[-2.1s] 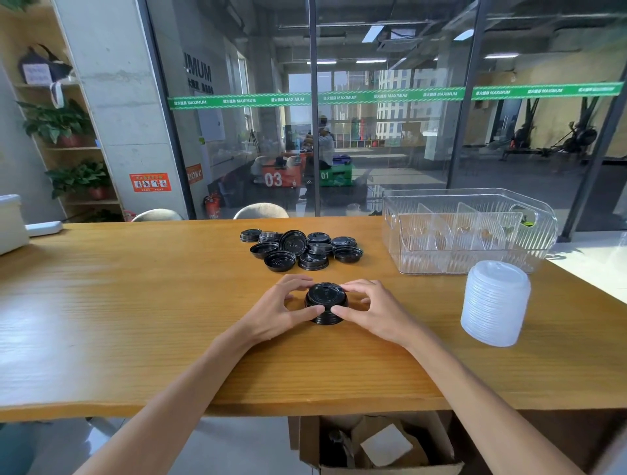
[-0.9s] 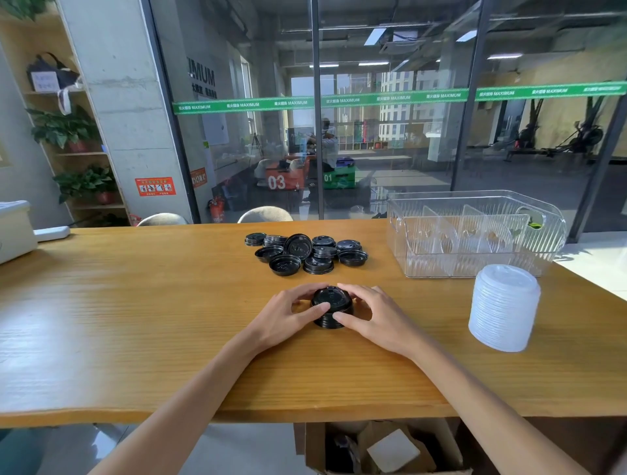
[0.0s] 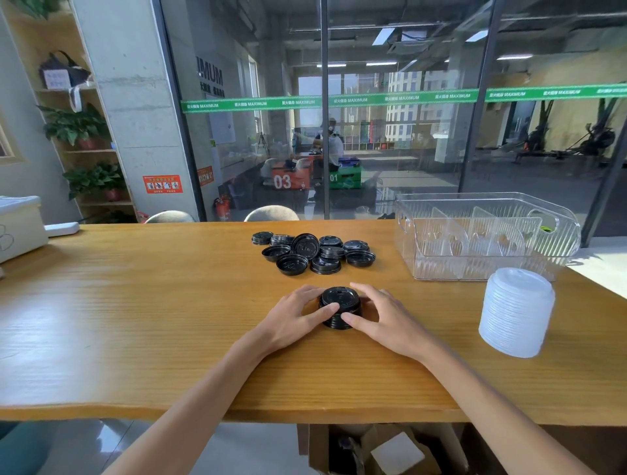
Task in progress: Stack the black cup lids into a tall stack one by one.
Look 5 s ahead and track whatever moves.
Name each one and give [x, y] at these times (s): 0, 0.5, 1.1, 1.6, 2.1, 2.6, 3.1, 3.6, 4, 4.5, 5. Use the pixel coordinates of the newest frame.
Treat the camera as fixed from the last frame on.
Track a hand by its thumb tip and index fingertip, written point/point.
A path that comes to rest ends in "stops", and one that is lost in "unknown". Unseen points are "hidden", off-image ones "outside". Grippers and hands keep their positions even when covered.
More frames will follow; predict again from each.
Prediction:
black cup lid: [292, 264] [292, 264] [293, 264] [299, 264] [305, 264] [313, 269] [328, 292] [337, 296] [342, 294] stops
left hand: [338, 303]/[337, 292] [321, 281]/[321, 275] [310, 273]/[273, 252] [312, 266]/[294, 262] [309, 257]/[295, 275] [303, 252]/[304, 274] [316, 278]/[307, 306] [332, 288]/[339, 280] [342, 282]/[332, 284] [350, 322]/[330, 280] [350, 327]/[337, 281]

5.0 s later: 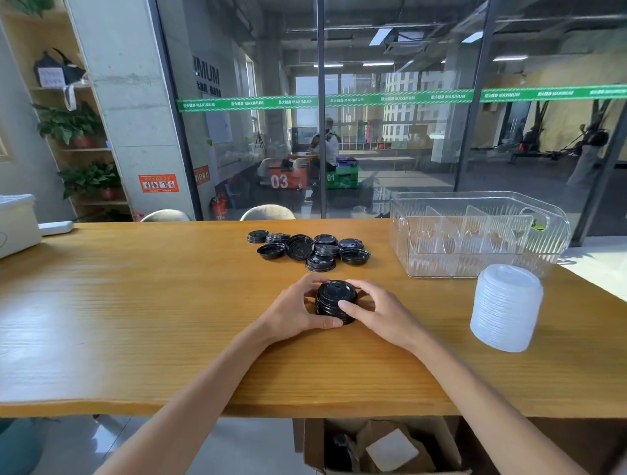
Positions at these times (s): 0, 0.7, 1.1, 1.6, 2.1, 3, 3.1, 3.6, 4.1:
left hand: [343, 323]/[331, 278] [338, 315]/[331, 285] [337, 296]/[336, 283] [337, 301]/[338, 286] [338, 306]/[333, 284] [303, 269]/[302, 263] [297, 267]/[293, 256] [307, 261]/[294, 230] [308, 256]/[293, 228]

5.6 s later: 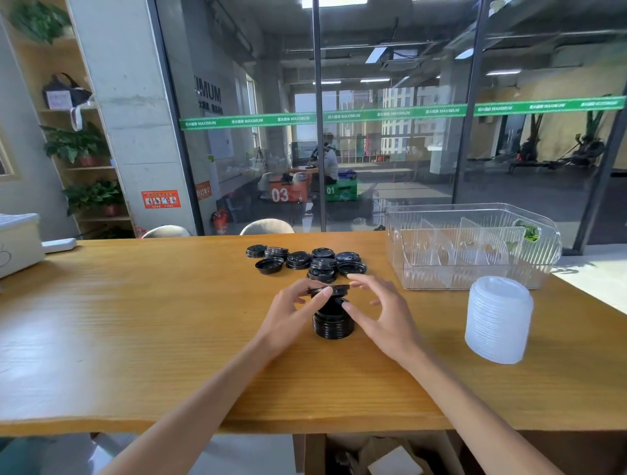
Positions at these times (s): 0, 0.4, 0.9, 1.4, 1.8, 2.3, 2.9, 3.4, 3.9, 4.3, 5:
black cup lid: [329, 291] [335, 280] [339, 284] [329, 295] [331, 297] [332, 301] stops
left hand: [327, 286]/[331, 288] [330, 298]/[323, 271] [327, 295]/[322, 271] [346, 315]/[331, 277] [339, 315]/[329, 284] [338, 318]/[328, 289] [336, 322]/[325, 292] [333, 314]/[326, 291] [329, 316]/[324, 293] [329, 317]/[324, 297] [335, 280]/[304, 259]
right hand: [344, 307]/[348, 276] [348, 283]/[349, 274] [347, 290]/[354, 267] [347, 294]/[351, 293] [347, 298]/[348, 288] [351, 300]/[351, 297] [346, 303]/[347, 296] [345, 309]/[348, 301] [343, 322]/[346, 299] stops

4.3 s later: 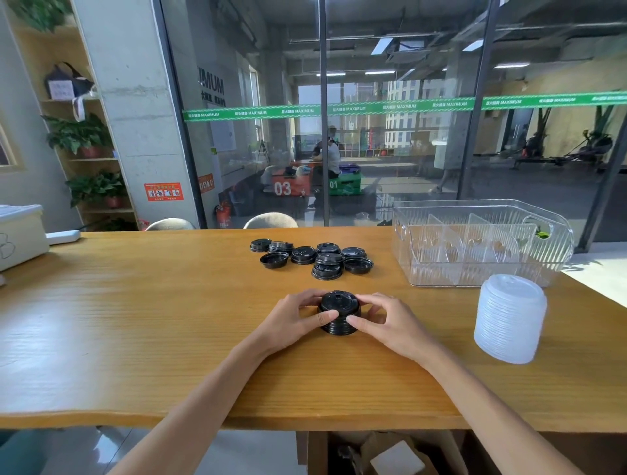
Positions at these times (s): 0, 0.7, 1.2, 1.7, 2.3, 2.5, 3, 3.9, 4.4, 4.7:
black cup lid: [327, 271] [329, 270] [323, 273] [318, 284] [319, 285] [320, 281] [335, 291] [339, 299] stops
left hand: [336, 313]/[331, 293] [341, 275]/[310, 254] [334, 282]/[310, 255] [302, 288]/[327, 274] [329, 293]/[318, 265] [330, 288]/[311, 262] [341, 301]/[331, 271] [345, 314]/[331, 278] [341, 315]/[330, 281] [338, 312]/[331, 289]

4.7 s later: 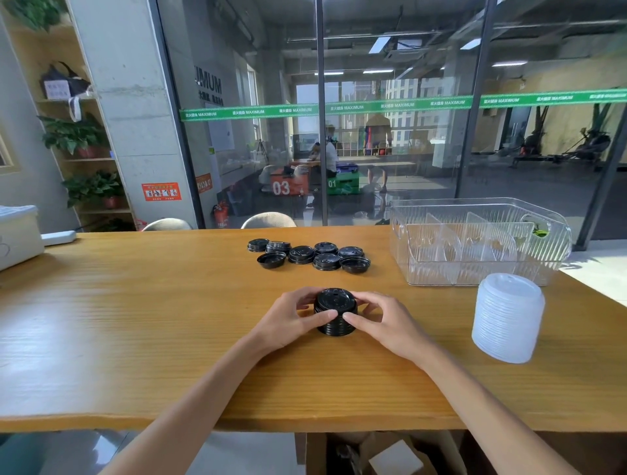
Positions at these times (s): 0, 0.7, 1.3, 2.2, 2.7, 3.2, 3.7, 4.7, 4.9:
black cup lid: [355, 264] [355, 264] [355, 264] [355, 264] [355, 264] [355, 264] [353, 265] [355, 274] [348, 282]
left hand: [335, 312]/[328, 290] [337, 312]/[332, 293] [336, 312]/[327, 289] [335, 314]/[329, 293] [324, 264]/[323, 267] [309, 284]/[313, 285] [321, 294]/[320, 286] [333, 327]/[321, 290] [332, 327]/[321, 290]
right hand: [345, 314]/[347, 292] [344, 314]/[348, 296] [345, 311]/[349, 291] [345, 312]/[347, 293] [351, 297]/[351, 284] [362, 277]/[366, 258] [360, 271]/[361, 268] [371, 273]/[367, 274] [365, 278]/[361, 275]

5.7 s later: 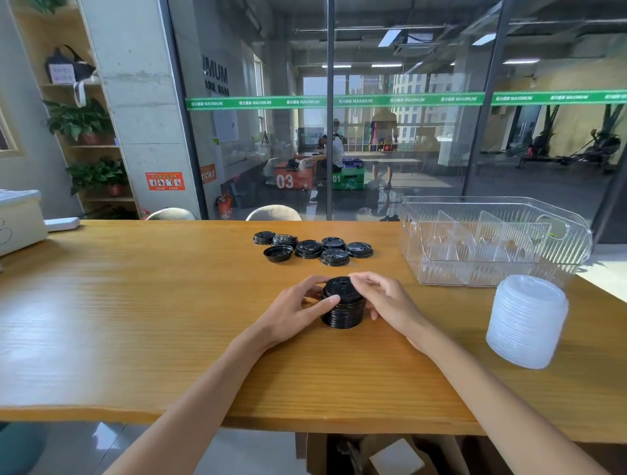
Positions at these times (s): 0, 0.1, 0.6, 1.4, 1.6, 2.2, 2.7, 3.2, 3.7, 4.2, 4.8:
black cup lid: [343, 289] [343, 289] [341, 291] [343, 292] [344, 292] [344, 293] [344, 292] [344, 292] [330, 292] stops
left hand: [338, 297]/[335, 279] [338, 297]/[335, 280] [340, 304]/[327, 286] [342, 312]/[336, 280] [340, 303]/[337, 284] [341, 304]/[336, 285] [344, 306]/[334, 282] [345, 307]/[338, 285] [342, 316]/[328, 282] [328, 318]/[318, 284] [329, 316]/[318, 281]
right hand: [354, 277]/[348, 276] [345, 298]/[349, 274] [347, 306]/[351, 281] [349, 308]/[349, 284] [350, 308]/[350, 285] [349, 308]/[349, 289] [349, 309]/[355, 282] [348, 310]/[352, 284] [351, 277]/[359, 267] [336, 267]/[352, 254] [326, 259]/[345, 253]

